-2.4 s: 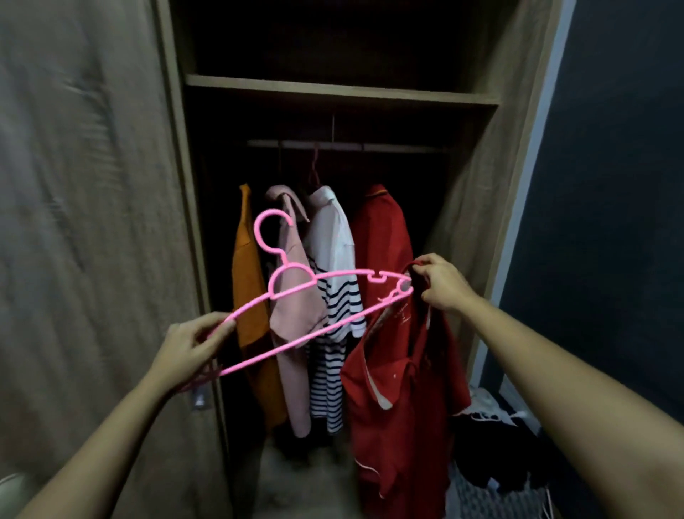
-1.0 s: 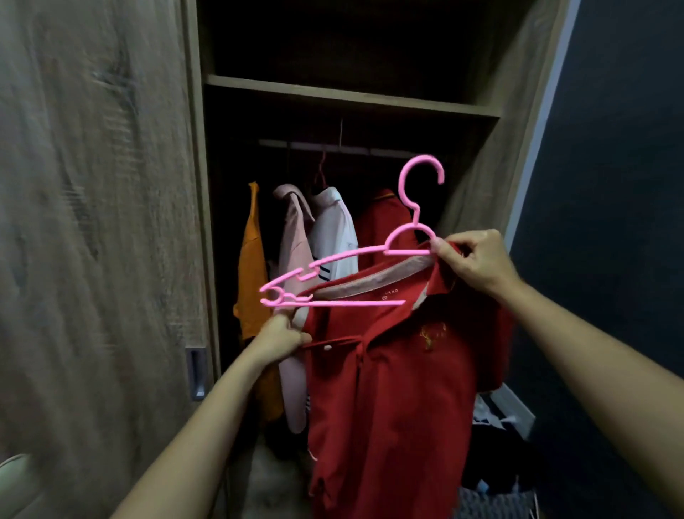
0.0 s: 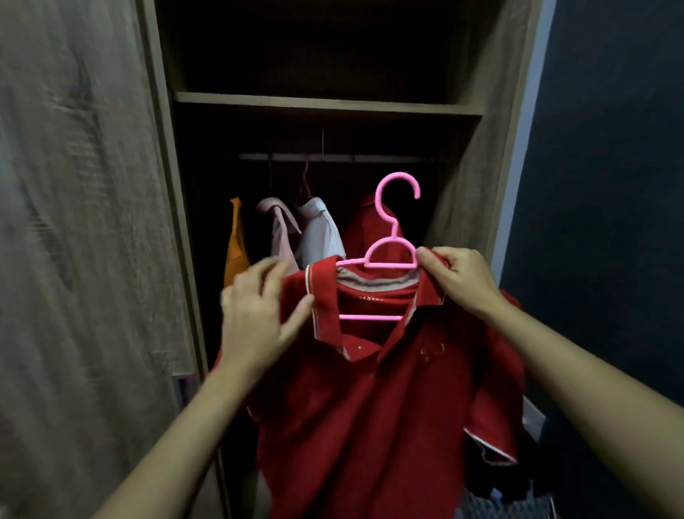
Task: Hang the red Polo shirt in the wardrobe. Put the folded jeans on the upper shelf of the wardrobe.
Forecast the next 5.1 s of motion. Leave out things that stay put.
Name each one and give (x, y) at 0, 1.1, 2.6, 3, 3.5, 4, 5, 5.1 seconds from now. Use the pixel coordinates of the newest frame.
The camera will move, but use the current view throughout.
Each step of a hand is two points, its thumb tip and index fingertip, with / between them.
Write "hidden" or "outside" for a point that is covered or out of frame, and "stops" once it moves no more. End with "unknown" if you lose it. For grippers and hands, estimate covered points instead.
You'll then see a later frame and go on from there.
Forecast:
pink plastic hanger: (385, 280) (367, 267) (427, 202) (407, 180) (394, 182) (403, 186) stops
red polo shirt with white trim: (369, 396) (350, 382) (439, 281) (422, 267) (406, 262) (428, 278) stops
left hand: (310, 301)/(288, 269) (277, 280)/(263, 283) (376, 243)/(375, 217) (376, 240)/(382, 203) (373, 242)/(379, 197) (356, 297)/(334, 269) outside outside
right hand: (418, 247)/(439, 276) (409, 262)/(418, 252) (415, 209)/(417, 215) (405, 196)/(404, 194) (393, 205)/(394, 205) (383, 234)/(373, 212) outside outside

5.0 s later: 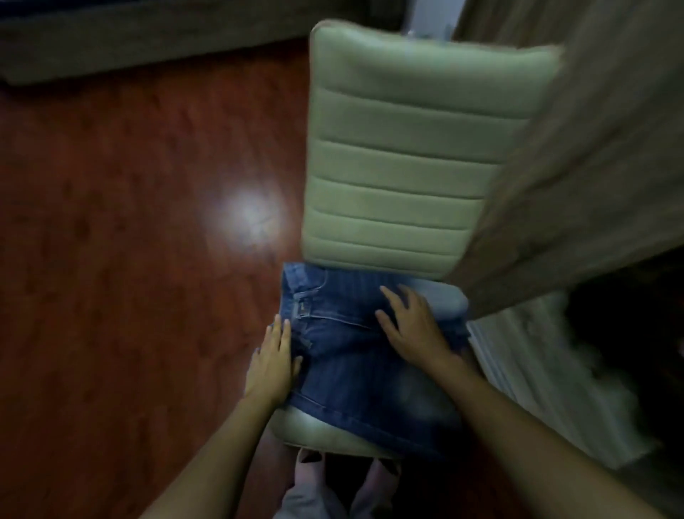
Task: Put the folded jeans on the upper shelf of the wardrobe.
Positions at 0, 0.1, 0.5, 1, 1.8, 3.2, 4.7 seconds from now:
blue jeans: (379, 358) (379, 358) (355, 359) (355, 360) outside hidden hidden
left hand: (298, 351)/(279, 317) (287, 354)/(262, 327) (274, 366)/(255, 362) (289, 377)/(265, 358) unknown
right hand: (369, 306)/(378, 284) (344, 299)/(347, 276) (304, 289)/(308, 267) (302, 284)/(316, 275) unknown

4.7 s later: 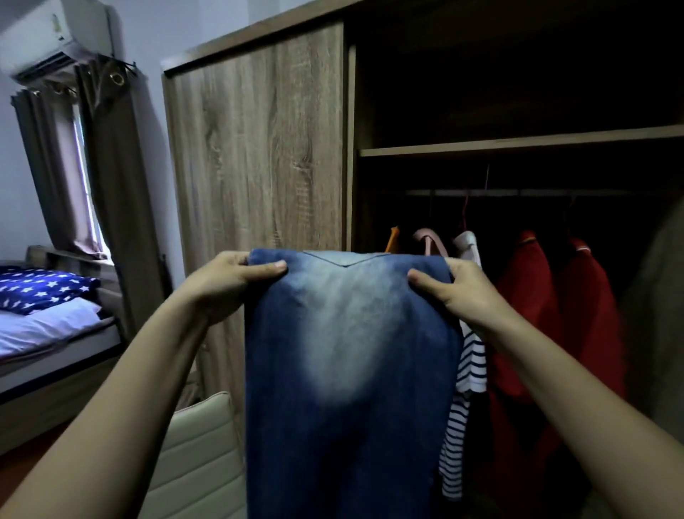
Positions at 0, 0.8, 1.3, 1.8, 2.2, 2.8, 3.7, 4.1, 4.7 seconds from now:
blue jeans: (347, 380) (353, 346) (332, 357) (333, 386) (357, 368) (329, 371) (341, 384) (341, 373) (341, 354)
left hand: (290, 271)/(289, 272) (279, 228)/(265, 190) unknown
right hand: (409, 271)/(408, 273) (446, 233)/(465, 178) (408, 272)/(388, 283) (436, 263)/(404, 264) (433, 226)/(422, 237) (430, 253)/(415, 261) (408, 253)/(400, 268) unknown

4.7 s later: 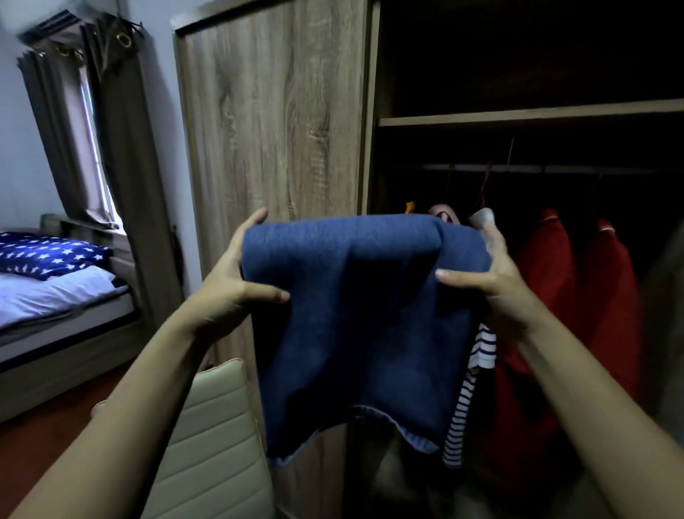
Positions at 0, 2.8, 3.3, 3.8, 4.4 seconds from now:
blue jeans: (361, 321) (565, 34) (585, 80) (581, 86) (630, 85)
left hand: (289, 300)/(270, 213) (443, 52)/(459, 11) (503, 98)/(516, 62) (551, 72)/(543, 55) (603, 81)/(593, 61)
right hand: (433, 285)/(458, 214) outside (679, 82)/(671, 51) (615, 96)/(629, 46) (667, 76)/(683, 59)

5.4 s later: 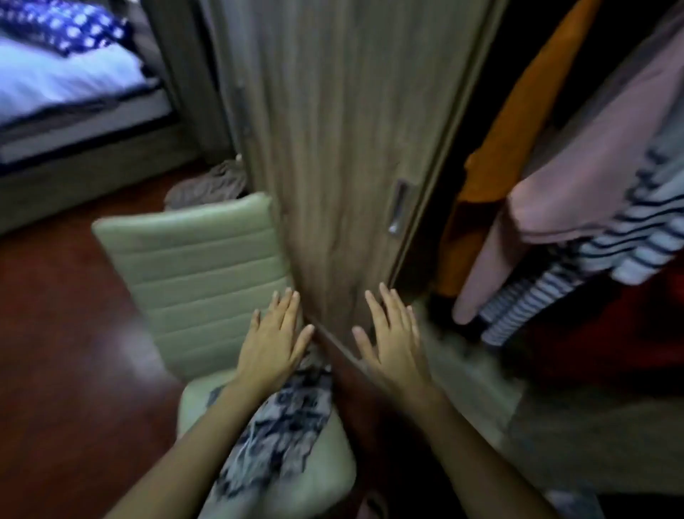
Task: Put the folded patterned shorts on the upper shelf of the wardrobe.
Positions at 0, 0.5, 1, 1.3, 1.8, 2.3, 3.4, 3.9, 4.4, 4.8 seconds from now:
black and white patterned shorts: (278, 428) (278, 428) (264, 433) (262, 428) (262, 360) (270, 254) (294, 234) (221, 175) (199, 316) (239, 437)
left hand: (303, 334)/(286, 303) (219, 486)/(220, 455) outside/(213, 486) (208, 484)/(212, 460) (150, 315)/(167, 286) (197, 97)/(203, 95) outside unknown
right hand: (348, 332)/(357, 304) (255, 477)/(255, 448) (282, 487)/(261, 472) (252, 477)/(250, 458) (272, 306)/(251, 298) (254, 114)/(237, 108) (299, 5)/outside (335, 229)/(321, 215) (287, 327)/(288, 330) (269, 394)/(285, 391)

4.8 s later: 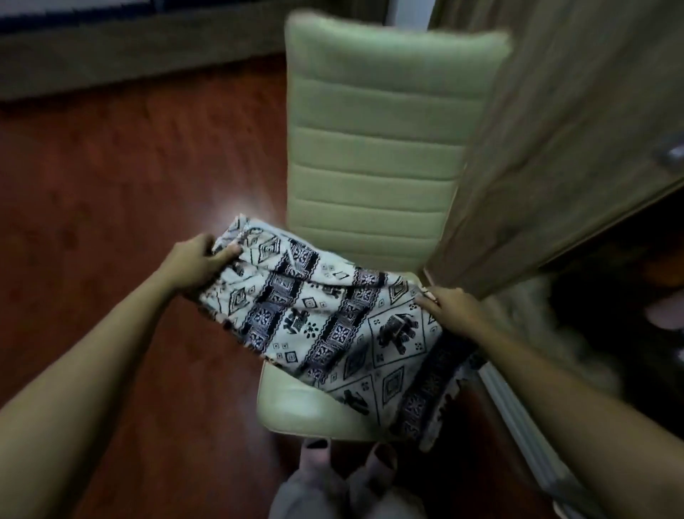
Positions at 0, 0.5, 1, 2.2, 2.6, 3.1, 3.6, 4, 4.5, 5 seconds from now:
black and white patterned shorts: (337, 326) (329, 341) (352, 349) (353, 347) (350, 335) (351, 341) (350, 340) (352, 340) (527, 217) hidden
left hand: (243, 257)/(218, 268) (252, 290)/(233, 298) (344, 317)/(330, 307) (317, 326)/(314, 306) (343, 355)/(353, 330) (334, 344)/(333, 320) (318, 337)/(291, 311) (323, 339)/(310, 331) (452, 192)/(443, 171) unknown
right hand: (410, 301)/(423, 306) (373, 343)/(383, 317) (385, 391)/(400, 366) (376, 372)/(385, 350) (411, 329)/(385, 329) (390, 332)/(410, 319) (378, 350)/(396, 333) (384, 345)/(400, 325) (602, 245)/(657, 211) unknown

